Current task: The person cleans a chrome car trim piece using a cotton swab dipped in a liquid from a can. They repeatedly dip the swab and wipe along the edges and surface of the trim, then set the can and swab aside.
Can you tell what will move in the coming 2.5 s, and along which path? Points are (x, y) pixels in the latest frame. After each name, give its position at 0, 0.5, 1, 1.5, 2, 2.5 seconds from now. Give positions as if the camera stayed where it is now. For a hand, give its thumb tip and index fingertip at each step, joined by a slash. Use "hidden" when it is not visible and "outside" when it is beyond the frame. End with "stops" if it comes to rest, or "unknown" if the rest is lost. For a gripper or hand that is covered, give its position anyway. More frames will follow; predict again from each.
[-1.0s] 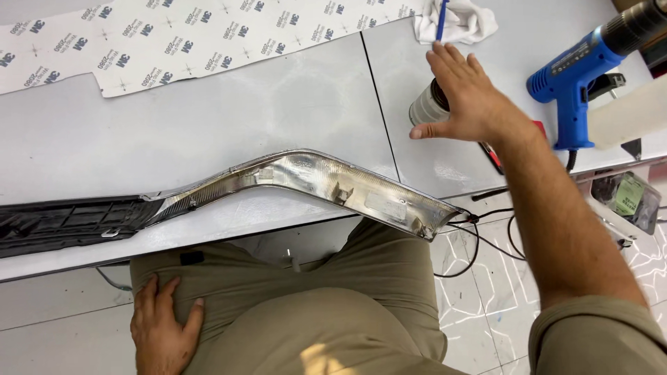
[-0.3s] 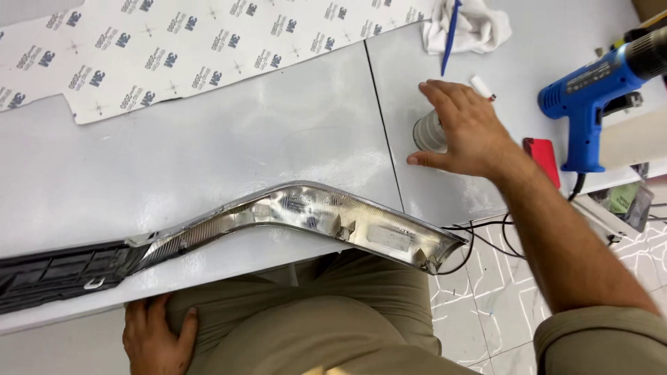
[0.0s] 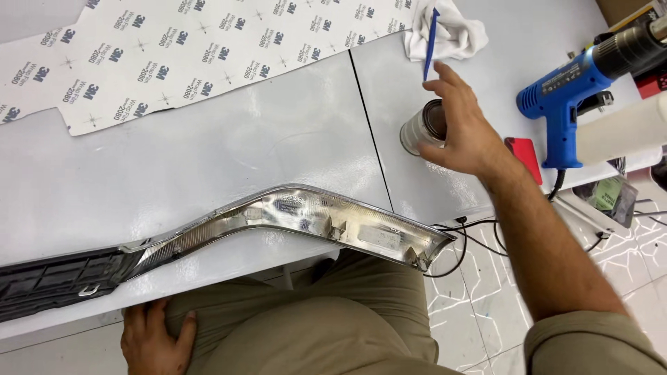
small metal can: (424, 127) (502, 55) (510, 52) (510, 52) (510, 52) hidden
crumpled white cloth: (446, 32) (446, 32) (446, 32) (454, 29) (445, 60) hidden
blue plastic pry tool: (430, 45) (430, 45) (430, 45) (459, 41) (438, 70) hidden
left hand: (193, 316)/(168, 293) (188, 319)/(163, 295) (186, 321)/(160, 298) (182, 320)/(158, 298) (137, 335)/(137, 325) (133, 372)/outside
right hand: (418, 152)/(423, 86) (500, 51)/(528, 36) (459, 50)/(462, 22) (471, 64)/(460, 46) (424, 210)/(410, 191) (375, 274)/(376, 191)

